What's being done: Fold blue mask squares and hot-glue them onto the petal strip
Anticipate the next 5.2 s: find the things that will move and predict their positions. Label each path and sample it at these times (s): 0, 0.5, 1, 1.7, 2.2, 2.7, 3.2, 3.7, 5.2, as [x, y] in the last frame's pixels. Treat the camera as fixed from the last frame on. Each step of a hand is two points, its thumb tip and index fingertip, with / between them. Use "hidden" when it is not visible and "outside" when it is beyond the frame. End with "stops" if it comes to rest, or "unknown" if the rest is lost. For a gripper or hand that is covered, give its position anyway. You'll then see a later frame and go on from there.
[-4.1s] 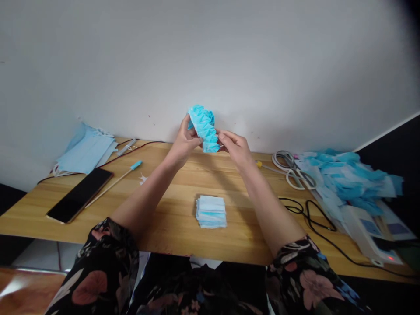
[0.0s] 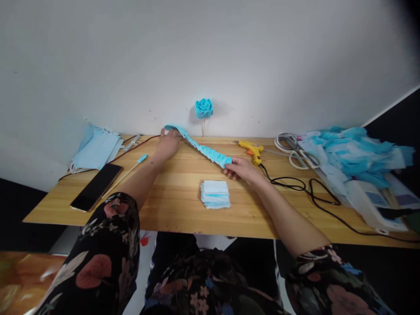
pale blue mask square: [215, 189] [215, 189] [215, 189] [215, 189] [215, 189] [217, 177] [226, 167] [244, 151] [211, 170]
pale blue mask square: hidden hidden hidden hidden hidden hidden [222, 180] [219, 177] [219, 172]
right hand: [226, 167]/[225, 169] [225, 169]/[224, 171] [226, 161]/[224, 159] [226, 163]/[224, 168] [217, 181]/[218, 183] [220, 169]/[219, 173] [228, 158]/[230, 160] [245, 144]/[243, 148] [218, 164]/[217, 166]

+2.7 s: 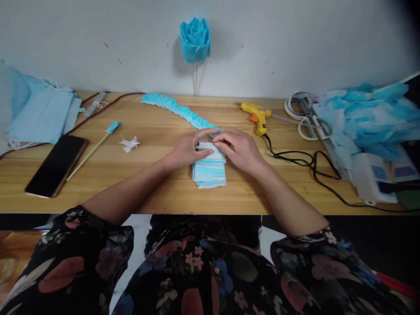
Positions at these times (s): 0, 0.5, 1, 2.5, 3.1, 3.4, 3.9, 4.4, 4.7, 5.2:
pale blue mask square: [211, 152] [224, 139] [250, 116] [205, 145] [214, 135] [215, 130] [214, 123] [206, 137] [202, 130] [202, 130]
left hand: [215, 152]/[220, 133] [215, 155]/[222, 134] [211, 154]/[218, 152] [201, 134]/[203, 141] [192, 127]/[195, 127] [202, 131]/[200, 120] [203, 130]/[198, 133] [203, 127]/[202, 120] [201, 123]/[201, 127] [202, 124]/[201, 128]
right hand: [216, 142]/[214, 146] [228, 127]/[230, 130] [254, 106]/[249, 112] [213, 136]/[212, 139] [226, 127]/[225, 133] [225, 123]/[225, 130] [223, 116]/[224, 125] [215, 129]/[213, 134] [226, 122]/[219, 122] [211, 137]/[211, 129]

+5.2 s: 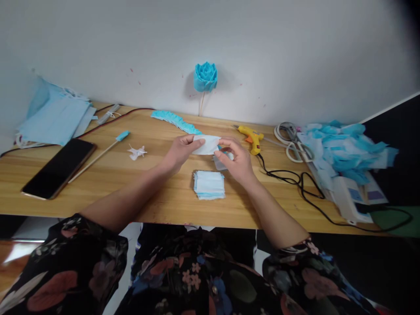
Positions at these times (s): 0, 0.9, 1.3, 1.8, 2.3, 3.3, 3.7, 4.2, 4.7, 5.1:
pale blue mask square: [207, 145] [206, 144] [210, 149] [208, 146] [213, 154] [204, 144] [202, 142] [213, 152] [210, 180] [209, 181]
left hand: [208, 140]/[205, 143] [206, 138]/[205, 140] [210, 142]/[206, 147] [208, 139]/[207, 141] [216, 151]/[213, 153] [207, 139]/[202, 144] [204, 136]/[199, 143] [211, 141]/[207, 152] [204, 132]/[209, 149] [221, 168]/[210, 178]
right hand: [214, 152]/[214, 145] [219, 146]/[218, 137] [213, 155]/[210, 144] [224, 143]/[217, 144] [219, 148]/[218, 150] [219, 147]/[219, 160] [216, 151]/[217, 157] [220, 148]/[219, 136] [216, 173]/[214, 164] [217, 176]/[214, 168]

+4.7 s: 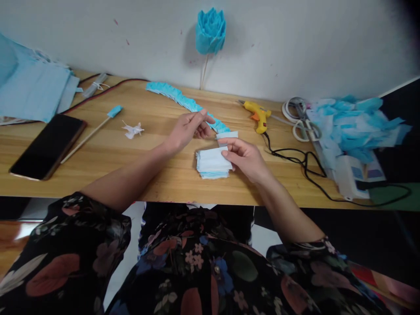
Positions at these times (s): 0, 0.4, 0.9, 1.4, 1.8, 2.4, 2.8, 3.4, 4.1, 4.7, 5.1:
pale blue mask square: [227, 138] [227, 138] [229, 140] [232, 127] [214, 118] [213, 115] [224, 112] [207, 115] [214, 120] stops
left hand: [208, 104]/[213, 125] [228, 144]/[215, 156] [229, 156]/[218, 161] [210, 108]/[215, 102] [213, 114]/[208, 119] [211, 112]/[205, 119] [209, 106]/[211, 118] [204, 114]/[198, 96] [207, 117]/[205, 94] [209, 108]/[205, 119] [204, 107]/[203, 113]
right hand: [221, 151]/[218, 142] [221, 154]/[218, 147] [235, 135]/[234, 134] [235, 120]/[240, 120] [216, 116]/[216, 111] [220, 116]/[217, 111] [228, 113]/[225, 116] [213, 130]/[205, 120] [217, 117]/[218, 123] [216, 118]/[217, 123] [219, 116]/[221, 123]

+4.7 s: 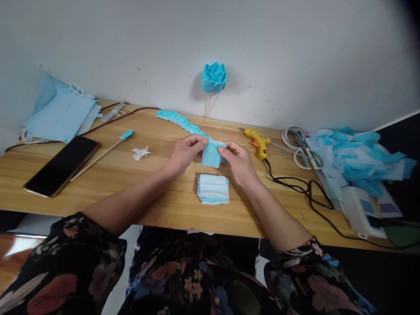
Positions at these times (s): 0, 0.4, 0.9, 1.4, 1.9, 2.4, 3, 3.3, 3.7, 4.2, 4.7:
pale blue mask square: [213, 152] [215, 151] [216, 143] [211, 135] [212, 139] [209, 141] [210, 142] [213, 141] [212, 141] [213, 144] [219, 139]
left hand: [211, 138]/[207, 147] [206, 137]/[206, 141] [212, 138]/[216, 145] [203, 141]/[204, 133] [207, 137]/[207, 136] [209, 143]/[207, 138] [212, 147]/[210, 141] [214, 142]/[210, 140] [211, 149]/[208, 131] [210, 150]/[209, 132] [217, 147]/[214, 150]
right hand: [217, 147]/[218, 150] [220, 145]/[221, 151] [217, 150]/[213, 150] [229, 143]/[227, 130] [220, 148]/[217, 146] [218, 149]/[217, 148] [219, 147]/[219, 148] [220, 146]/[222, 140] [220, 146]/[221, 136] [215, 149]/[219, 130] [218, 146]/[224, 128]

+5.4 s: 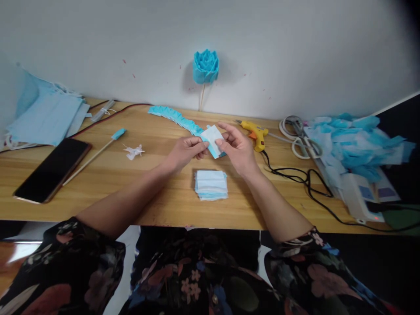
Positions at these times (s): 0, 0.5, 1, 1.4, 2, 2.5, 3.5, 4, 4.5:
pale blue mask square: [213, 141] [212, 139] [213, 138] [212, 141] [204, 134] [212, 147] [207, 150] [209, 146] [206, 135]
left hand: [213, 143]/[204, 152] [210, 142]/[202, 153] [209, 137]/[208, 143] [203, 131]/[203, 132] [202, 133]/[203, 135] [210, 148]/[206, 155] [208, 145]/[210, 148] [210, 142]/[210, 142] [206, 138]/[207, 139]
right hand: [214, 141]/[215, 125] [207, 149]/[210, 126] [209, 148]/[213, 124] [207, 150]/[209, 126] [222, 139]/[222, 114] [209, 147]/[210, 126] [212, 144]/[210, 147] [215, 143]/[211, 144] [219, 138]/[215, 128]

